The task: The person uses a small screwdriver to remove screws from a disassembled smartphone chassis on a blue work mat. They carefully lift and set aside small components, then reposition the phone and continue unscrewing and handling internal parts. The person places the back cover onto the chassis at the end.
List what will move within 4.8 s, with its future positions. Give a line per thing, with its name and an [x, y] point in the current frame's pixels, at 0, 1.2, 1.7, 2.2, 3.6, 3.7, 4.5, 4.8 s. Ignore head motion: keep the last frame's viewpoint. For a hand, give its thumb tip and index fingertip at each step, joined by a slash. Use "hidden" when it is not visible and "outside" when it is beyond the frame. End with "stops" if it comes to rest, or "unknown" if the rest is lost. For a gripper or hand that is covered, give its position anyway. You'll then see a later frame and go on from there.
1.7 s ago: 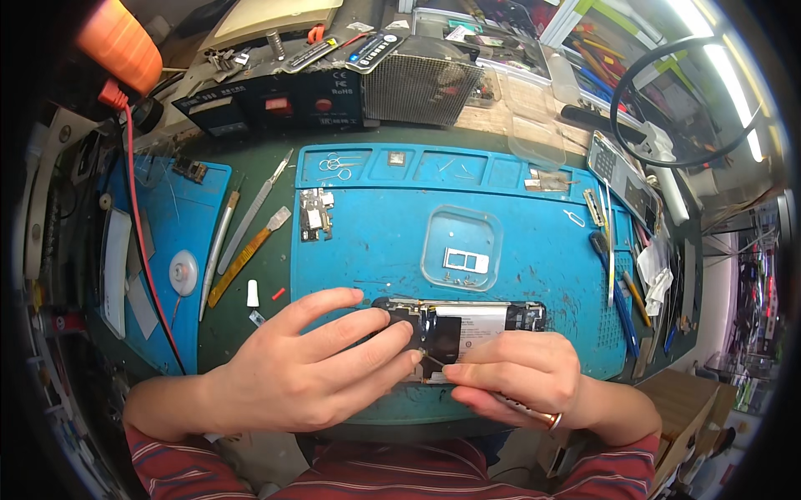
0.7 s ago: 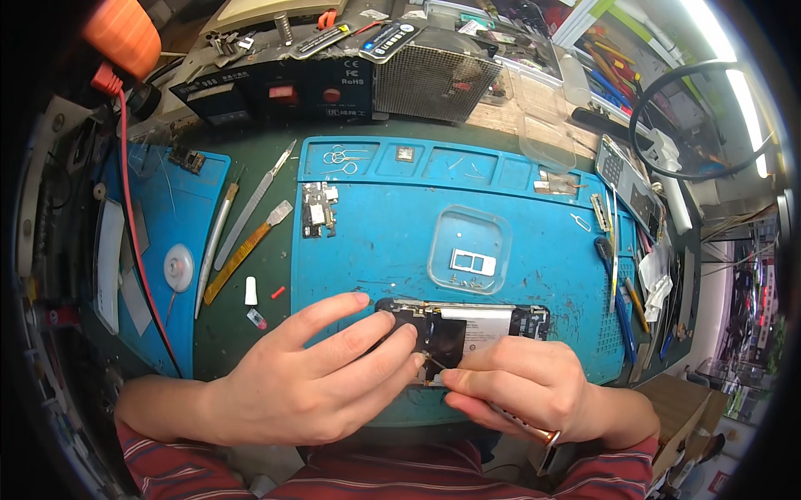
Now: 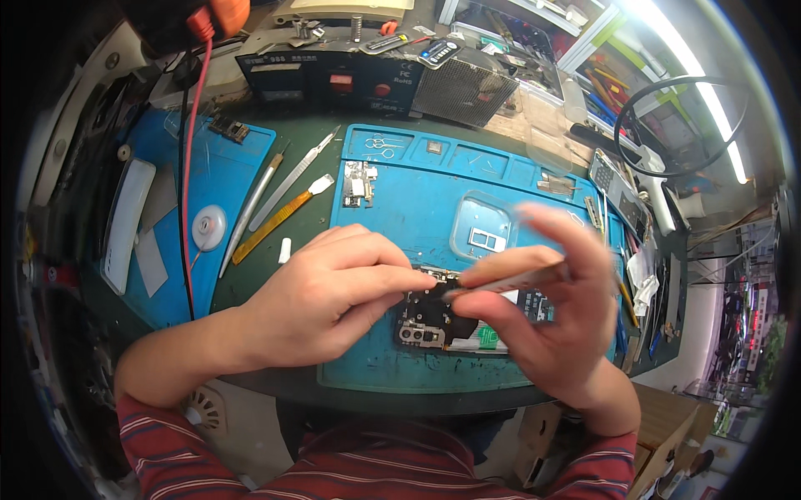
small silver precision screwdriver with copper cap: [506, 284] [446, 303] [463, 299] [497, 289] [512, 357] [512, 357] [526, 348] [578, 273]
left hand: [382, 299]/[420, 285] [388, 306]/[419, 296] [388, 282]/[415, 269] [385, 283]/[416, 268] [402, 356]/[429, 326] [402, 356]/[429, 326] [401, 355]/[431, 327] [396, 298]/[424, 268]
right hand: [462, 311]/[514, 211] [438, 319]/[423, 263] [437, 308]/[423, 233] [472, 301]/[514, 184] [469, 348]/[476, 339] [468, 348]/[476, 339] [477, 343]/[483, 330] [521, 282]/[588, 192]

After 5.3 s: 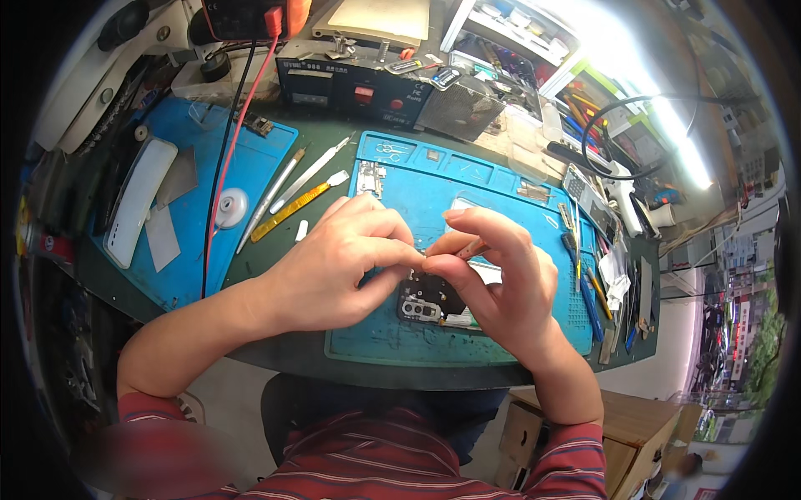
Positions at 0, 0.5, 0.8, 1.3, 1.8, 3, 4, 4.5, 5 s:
small silver precision screwdriver with copper cap: [468, 251] [465, 257] [463, 256] [457, 253] [453, 254] [531, 193] [527, 207] [533, 202] [515, 227]
left hand: [391, 277]/[411, 268] [398, 275]/[410, 269] [396, 275]/[405, 270] [366, 290]/[408, 292] [360, 291]/[409, 295] [393, 233]/[405, 232] [454, 235]/[449, 223] [444, 220]/[440, 212] [438, 243]/[433, 233]
right hand: [424, 264]/[443, 212] [422, 269]/[437, 230] [424, 271]/[432, 226] [433, 269]/[440, 201] [445, 261]/[436, 201] [535, 185]/[553, 147] [524, 201]/[554, 158] [543, 201]/[564, 161] [509, 227]/[542, 164]

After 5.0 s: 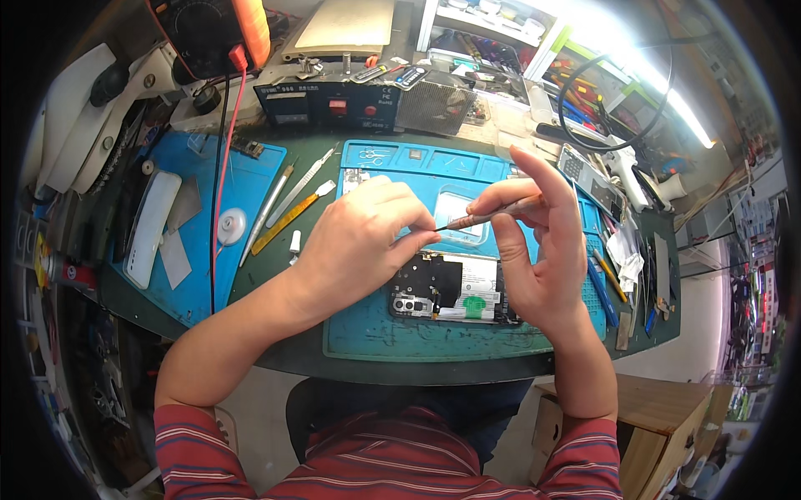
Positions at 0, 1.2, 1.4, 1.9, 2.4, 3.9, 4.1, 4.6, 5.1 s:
small silver precision screwdriver with copper cap: [491, 214] [465, 239] [467, 232] [469, 222] [468, 220] [521, 181] [514, 190] [500, 200] [487, 215]
left hand: [427, 240]/[420, 230] [420, 257]/[433, 248] [412, 248]/[424, 237] [403, 234]/[409, 223] [406, 244]/[413, 233] [401, 240]/[408, 229] [390, 232]/[408, 221] [387, 231]/[410, 217] [418, 248]/[420, 232]
right hand: [486, 215]/[508, 145] [459, 241]/[446, 190] [461, 238]/[450, 185] [459, 227]/[453, 160] [460, 226]/[451, 163] [522, 180]/[537, 125] [515, 185]/[532, 139] [504, 194]/[518, 148] [486, 212]/[511, 158]

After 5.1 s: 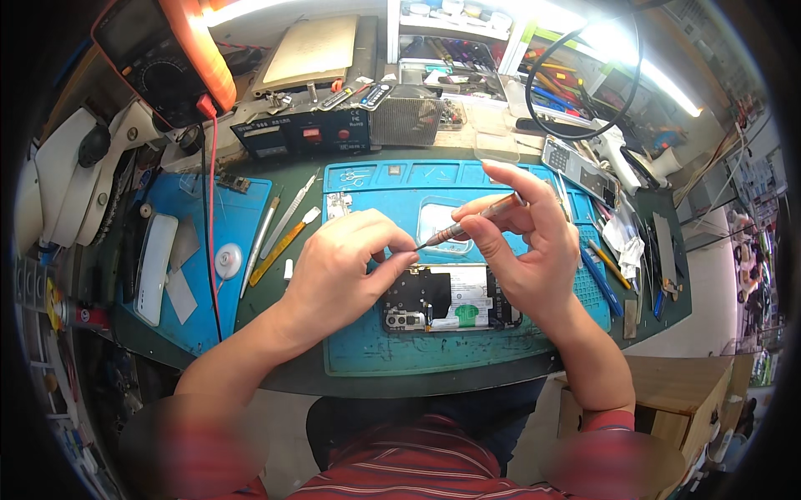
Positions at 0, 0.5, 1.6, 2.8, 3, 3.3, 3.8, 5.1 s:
small silver precision screwdriver with copper cap: [467, 224] [478, 222] hidden [422, 316] [425, 315] [424, 317] [503, 208] [472, 223]
left hand: [408, 262]/[407, 247] [409, 254]/[405, 249] [390, 336]/[400, 323] [393, 280]/[395, 260] [392, 279]/[395, 258] [390, 279]/[395, 259] [392, 283]/[393, 264] [412, 260]/[411, 243]
right hand: [465, 221]/[484, 163] [472, 226]/[493, 167] [420, 329]/[393, 302] [414, 332]/[392, 278] [420, 334]/[394, 279] [417, 330]/[388, 280] [506, 209]/[524, 145] [471, 221]/[491, 155]

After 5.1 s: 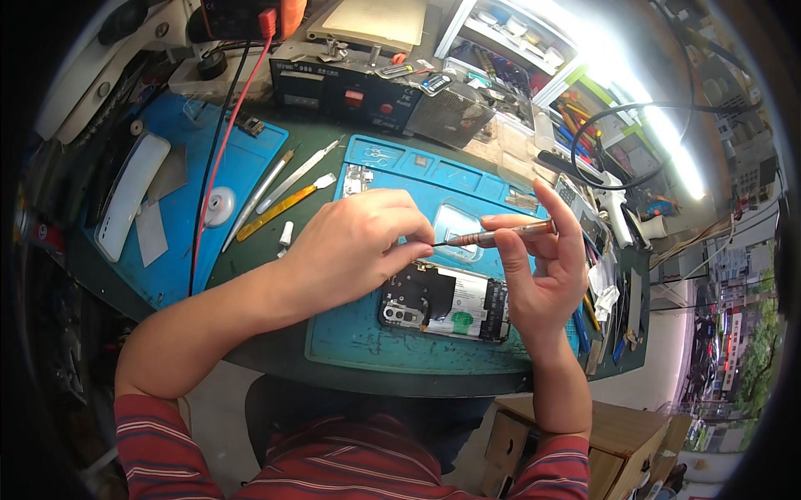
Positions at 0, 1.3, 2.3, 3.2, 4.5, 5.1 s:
small silver precision screwdriver with copper cap: [496, 235] [477, 251] [453, 237] [444, 235] stops
left hand: [418, 255]/[421, 238] [406, 260]/[401, 244] [392, 258]/[396, 252] [387, 246]/[391, 234] [389, 201]/[402, 189] [394, 220]/[404, 199]
right hand: [495, 233]/[531, 178] [467, 251]/[499, 191] [447, 237]/[463, 174] [435, 240]/[441, 164] [438, 235]/[433, 163] [439, 233]/[440, 165]

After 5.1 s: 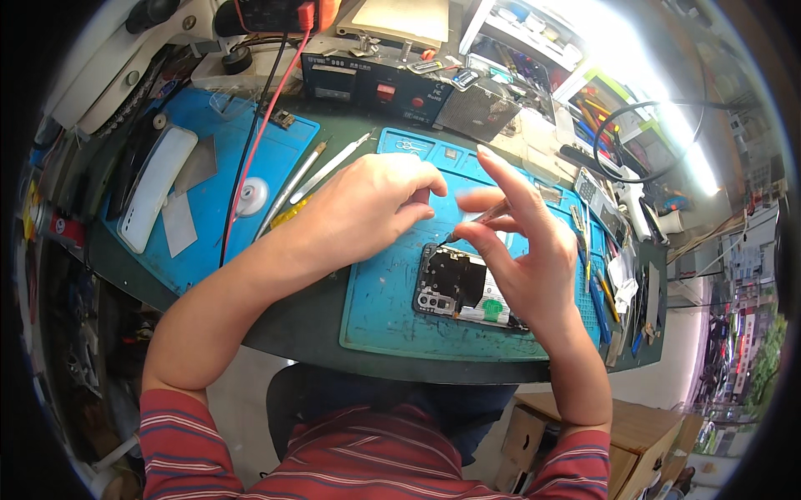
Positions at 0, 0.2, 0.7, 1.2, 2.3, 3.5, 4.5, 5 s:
small silver precision screwdriver with copper cap: [478, 220] [475, 216] [521, 205] [530, 200] [541, 236] [514, 264] [505, 261] [498, 252]
left hand: [427, 210]/[436, 190] [429, 216]/[439, 196] [448, 227]/[460, 203] [454, 217]/[463, 196] [456, 242]/[473, 220] [449, 276]/[473, 262] [445, 252]/[464, 234] unknown
right hand: [472, 222]/[474, 156] [468, 222]/[474, 149] [528, 199]/[556, 140] [549, 195]/[568, 140] [548, 236]/[580, 181] [508, 262]/[525, 207] [492, 270]/[501, 207] [486, 259]/[483, 193]

